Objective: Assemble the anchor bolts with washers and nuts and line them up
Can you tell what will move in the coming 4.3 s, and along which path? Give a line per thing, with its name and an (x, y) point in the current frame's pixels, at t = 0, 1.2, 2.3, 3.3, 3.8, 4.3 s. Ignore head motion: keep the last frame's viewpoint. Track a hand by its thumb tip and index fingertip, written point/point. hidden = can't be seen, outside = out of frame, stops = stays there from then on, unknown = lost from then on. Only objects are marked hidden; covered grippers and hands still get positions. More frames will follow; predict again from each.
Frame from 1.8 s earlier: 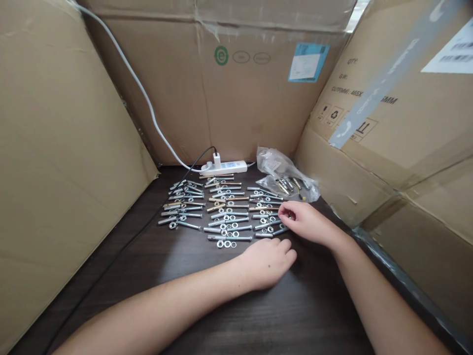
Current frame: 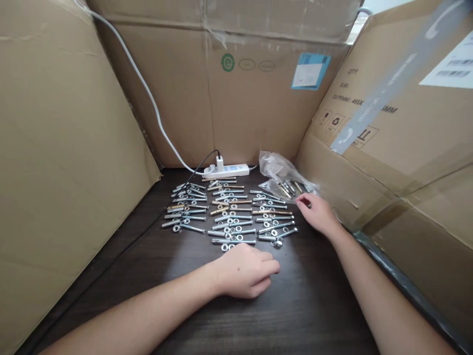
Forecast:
left hand: (266, 279)/(269, 276) (270, 285)/(272, 288) (232, 226)/(240, 220) (238, 226)/(234, 243) (237, 228)/(239, 230) (238, 225)/(233, 239)
right hand: (299, 203)/(296, 204) (306, 185)/(308, 183) (241, 229)/(237, 218) (243, 235)/(240, 226) stops

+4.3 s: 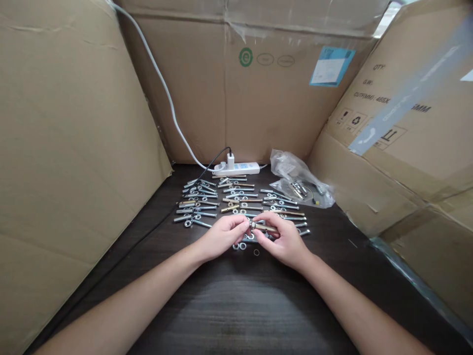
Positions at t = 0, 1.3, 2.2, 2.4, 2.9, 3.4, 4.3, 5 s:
left hand: (252, 222)/(246, 236) (248, 225)/(241, 237) (247, 225)/(251, 225) (248, 225)/(251, 226) (248, 226)/(249, 225) (247, 227)/(253, 225) (247, 226)/(253, 227) (248, 227)/(245, 238)

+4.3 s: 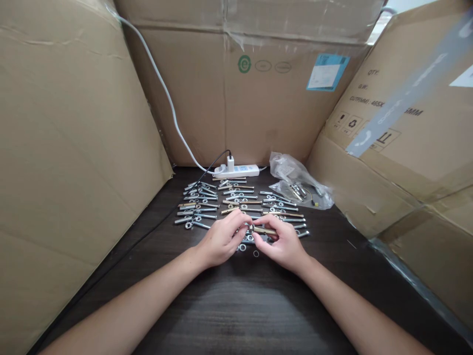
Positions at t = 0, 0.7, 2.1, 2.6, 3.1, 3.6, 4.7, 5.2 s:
left hand: (246, 227)/(253, 229) (248, 229)/(244, 239) (246, 229)/(253, 230) (248, 228)/(245, 238) (246, 229)/(251, 231) (246, 229)/(251, 229) (246, 229)/(252, 231) (247, 230)/(245, 241)

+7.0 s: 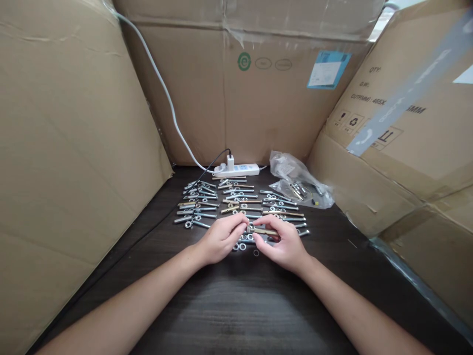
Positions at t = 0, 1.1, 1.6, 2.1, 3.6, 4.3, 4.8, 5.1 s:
gold anchor sleeve: (266, 232) (266, 231) (266, 231) (266, 231) (263, 232) (263, 232) (262, 228) (250, 221)
left hand: (247, 225)/(247, 233) (245, 228)/(247, 226) (246, 226)/(245, 233) (246, 217)/(245, 228) (248, 229)/(244, 235) (256, 228)/(248, 237) (253, 225)/(250, 230) (248, 220)/(246, 221)
right hand: (256, 236)/(254, 227) (256, 236)/(253, 226) (255, 236)/(253, 227) (255, 235)/(250, 226) (256, 237)/(254, 234) (258, 236)/(257, 236) (256, 232)/(256, 232) (259, 226)/(260, 232)

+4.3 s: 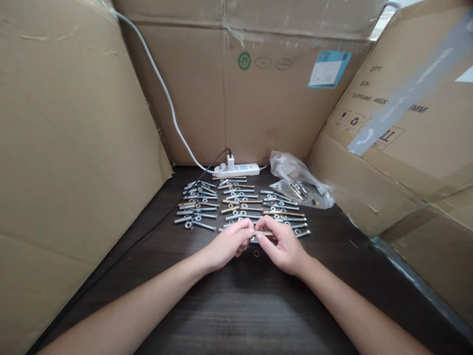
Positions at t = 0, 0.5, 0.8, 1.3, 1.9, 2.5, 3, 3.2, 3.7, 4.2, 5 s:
gold anchor bolt shank: (262, 233) (262, 229) (258, 224) (258, 225) (258, 230) (253, 241) (203, 236) (200, 234) (199, 230) stops
gold anchor sleeve: (264, 233) (263, 229) (251, 221) (243, 221) (243, 227) (184, 233) (183, 232) (183, 231) hidden hidden hidden
left hand: (257, 229)/(248, 237) (254, 226)/(251, 230) (248, 220)/(246, 221) (246, 227)/(249, 225) (244, 231)/(247, 228) (182, 236)/(178, 236) (181, 233)/(181, 232) (181, 232)/(180, 232) (189, 231)/(186, 235) (186, 239)/(194, 239) (191, 210)/(191, 217)
right hand: (258, 236)/(258, 237) (256, 232)/(256, 232) (259, 227)/(261, 233) (258, 229)/(260, 231) (253, 233)/(249, 228) (247, 242)/(246, 242) (203, 237)/(208, 237) (201, 235)/(207, 234) (200, 233)/(206, 231) (207, 221)/(211, 224) (226, 198)/(227, 203)

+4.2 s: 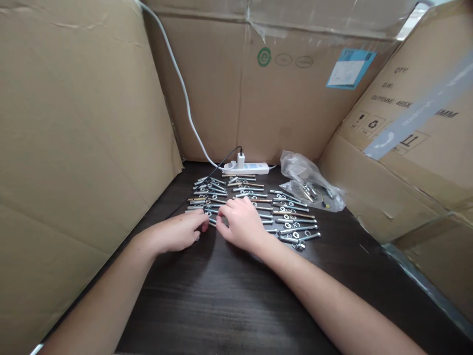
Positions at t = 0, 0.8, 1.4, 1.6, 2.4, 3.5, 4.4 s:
assembled gold anchor bolt: hidden (309, 192) (309, 192) (310, 191) (316, 189) (271, 219) (274, 222)
left hand: (197, 233)/(205, 233) (204, 204)/(204, 212) (211, 203)/(212, 207) (212, 202)/(214, 202) (228, 208)/(232, 203) (254, 222)/(263, 221) (258, 228)/(263, 229)
right hand: (218, 216)/(222, 219) (239, 194)/(240, 199) (314, 193)/(313, 194) (307, 196)/(311, 199) (317, 189)/(320, 199) (263, 228)/(257, 223) (264, 230)/(259, 230)

